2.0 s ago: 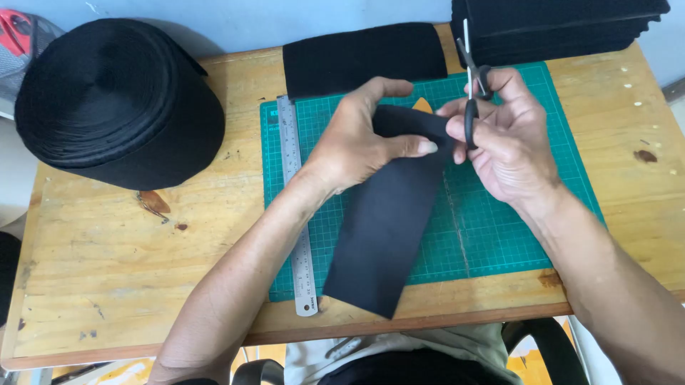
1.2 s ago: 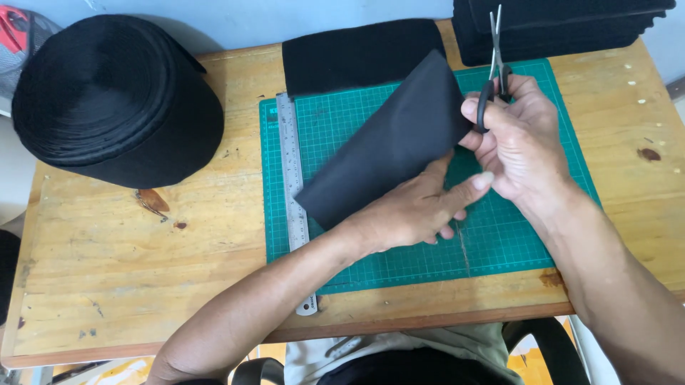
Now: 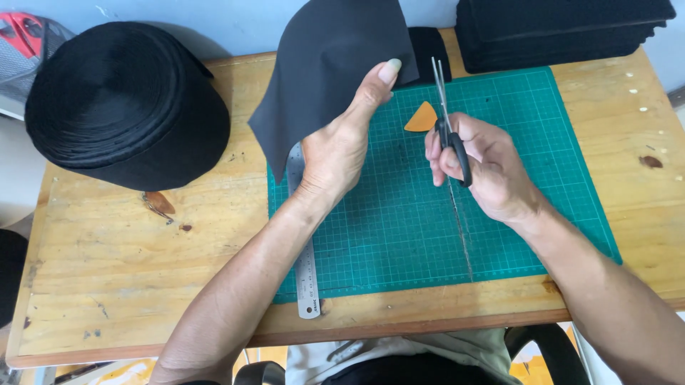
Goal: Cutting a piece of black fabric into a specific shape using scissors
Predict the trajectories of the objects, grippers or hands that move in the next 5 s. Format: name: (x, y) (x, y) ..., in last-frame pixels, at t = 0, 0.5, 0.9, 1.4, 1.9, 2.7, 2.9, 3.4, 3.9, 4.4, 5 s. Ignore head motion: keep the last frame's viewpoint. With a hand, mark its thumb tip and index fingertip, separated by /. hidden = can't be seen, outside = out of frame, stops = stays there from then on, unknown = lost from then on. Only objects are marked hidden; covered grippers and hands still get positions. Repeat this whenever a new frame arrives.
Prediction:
black rectangular fabric piece: (326, 70) (332, 76) (337, 74) (338, 72) (343, 76) (351, 82) (359, 89) (342, 76) (340, 74) (341, 76) (350, 91)
black-handled scissors: (447, 123) (439, 123) (435, 126) (434, 124) (434, 124) (441, 121) (444, 119) (441, 123) (433, 130) (434, 128) (480, 97)
left hand: (393, 71)/(390, 62) (397, 78)/(394, 72) (400, 82)/(396, 75) (399, 84)/(397, 77) (404, 88)/(401, 79) (415, 107)/(404, 85) (419, 114)/(408, 89) (406, 97)/(394, 77) (401, 88)/(391, 72) (407, 95)/(397, 79) (415, 112)/(404, 91)
right hand: (444, 157)/(433, 157) (437, 151)/(427, 162) (433, 156)/(426, 167) (425, 154)/(427, 169) (424, 152)/(430, 170) (429, 150)/(434, 170) (429, 149)/(435, 167) (434, 147)/(427, 166) (423, 159)/(426, 174) (422, 158)/(430, 179) (449, 127)/(445, 126)

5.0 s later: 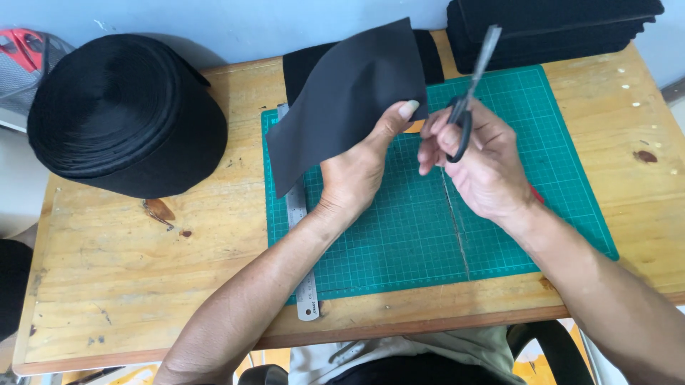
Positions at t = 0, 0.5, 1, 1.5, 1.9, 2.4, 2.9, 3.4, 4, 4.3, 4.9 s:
black rectangular fabric piece: (342, 96) (370, 104) (382, 105) (358, 182) (338, 188) (318, 170) (322, 166) (330, 170) (337, 177) stops
black-handled scissors: (469, 98) (470, 88) (496, 73) (442, 103) (434, 107) (411, 148) (413, 154) (415, 147) (413, 141) stops
left hand: (406, 114)/(395, 94) (406, 122)/(391, 87) (421, 121)/(410, 102) (348, 119)/(388, 146) (385, 135)/(362, 147) (349, 108)/(294, 121) (353, 108)/(295, 116) (363, 113)/(302, 122) (374, 121)/(319, 132) (371, 110)/(320, 127) (377, 116)/(327, 136)
right hand: (439, 129)/(436, 128) (447, 125)/(474, 92) (466, 110)/(509, 77) (428, 140)/(451, 105) (428, 148)/(441, 118) (420, 176)/(408, 180) (414, 176)/(417, 185) (414, 175)/(426, 186) (412, 167)/(426, 186) (416, 176)/(415, 185) (412, 166)/(422, 187)

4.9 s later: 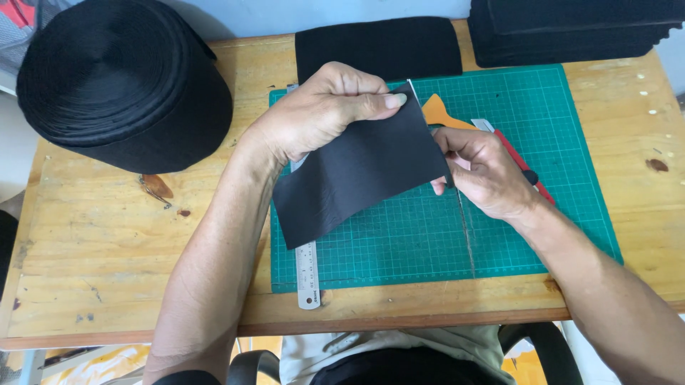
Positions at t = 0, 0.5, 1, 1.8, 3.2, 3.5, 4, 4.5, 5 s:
black rectangular fabric piece: (356, 166) (362, 168) (360, 166) (358, 168) (348, 195) stops
black-handled scissors: (432, 132) (434, 130) (433, 131) (435, 135) (439, 115) (434, 119) (425, 124) stops
left hand: (402, 102)/(348, 119) (406, 106)/(360, 126) (403, 102)/(383, 126) (401, 96)/(383, 123) (340, 23)/(343, 66) (416, 78)/(398, 51) (402, 82)/(397, 69) stops
right hand: (429, 158)/(439, 181) (429, 157)/(436, 180) (430, 161)/(443, 182) (444, 157)/(430, 177) (440, 145)/(478, 124) (434, 147)/(474, 126) (428, 152)/(464, 128) stops

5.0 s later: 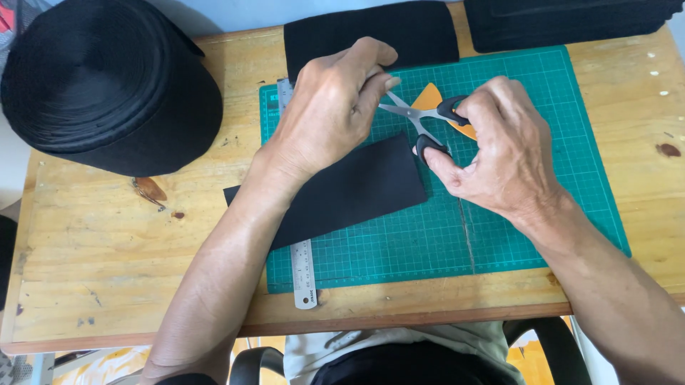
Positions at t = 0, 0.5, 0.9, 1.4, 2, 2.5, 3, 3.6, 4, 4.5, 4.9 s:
black-handled scissors: (421, 115) (426, 116) (423, 125) (424, 126) (415, 125) (426, 114) (432, 109) (421, 112) (444, 98) (426, 101) (438, 109)
left hand: (391, 75)/(392, 58) (407, 67)/(405, 80) (411, 121)/(405, 86) (432, 131)/(403, 103) (402, 95)/(400, 100) (355, 31)/(352, 75) (438, 103)/(411, 78) (396, 62)/(395, 78) (391, 70)/(423, 101) (433, 97)/(437, 105) (442, 109)/(431, 128)
right hand: (424, 144)/(465, 119) (427, 156)/(476, 102) (423, 164)/(463, 104) (421, 163)/(458, 106) (417, 164)/(459, 107) (422, 154)/(475, 102) (422, 145)/(479, 102) (419, 151)/(471, 103) (423, 143)/(478, 98) (414, 146)/(454, 87) (471, 102)/(475, 92)

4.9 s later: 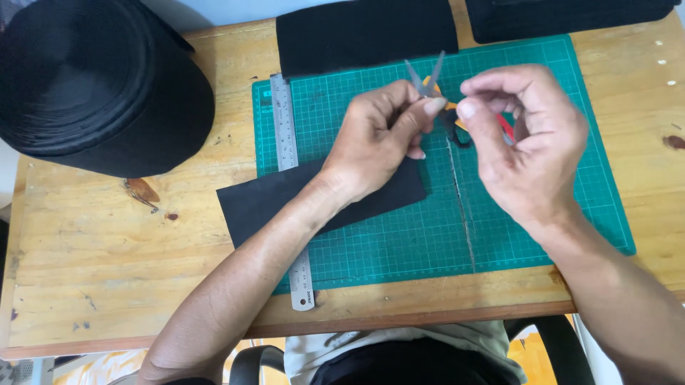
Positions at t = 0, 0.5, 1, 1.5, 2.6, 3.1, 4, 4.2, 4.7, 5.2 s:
black-handled scissors: (435, 105) (452, 130) (454, 130) (459, 133) (449, 131) (450, 134) (433, 149) stops
left hand: (438, 105)/(427, 125) (457, 129)/(435, 156) (460, 127)/(440, 154) (466, 130)/(444, 159) (445, 136)/(430, 158) (451, 135)/(432, 161) (431, 152)/(407, 172) stops
right hand: (468, 97)/(473, 86) (459, 106)/(502, 78) (468, 95)/(510, 75) (476, 86)/(514, 75) (465, 105)/(509, 91) (464, 111)/(504, 79) (453, 139)/(477, 91) (456, 135)/(476, 94) (455, 138)/(474, 98) (452, 138)/(475, 100)

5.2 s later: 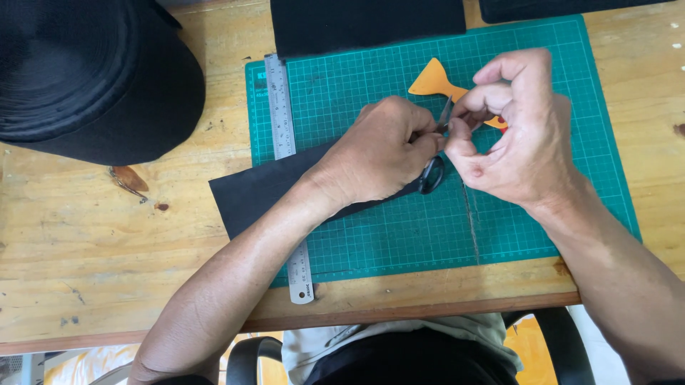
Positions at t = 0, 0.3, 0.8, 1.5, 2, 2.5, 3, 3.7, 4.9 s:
black-handled scissors: (439, 137) (439, 137) (440, 140) (447, 134) (451, 127) (450, 119) (455, 125) (452, 126) (450, 133)
left hand: (437, 137)/(409, 160) (439, 137)/(410, 159) (451, 140)/(423, 166) (460, 130)/(431, 156) (463, 123)/(436, 153) (458, 114)/(446, 138) (465, 121)/(446, 146) (464, 121)/(447, 147) (457, 133)/(429, 160)
right hand: (459, 123)/(488, 82) (462, 120)/(488, 84) (466, 101)/(493, 70) (460, 92)/(494, 71) (458, 93)/(498, 67) outside/(620, 45) (473, 84)/(512, 56) (476, 82)/(511, 56) (494, 87)/(503, 75)

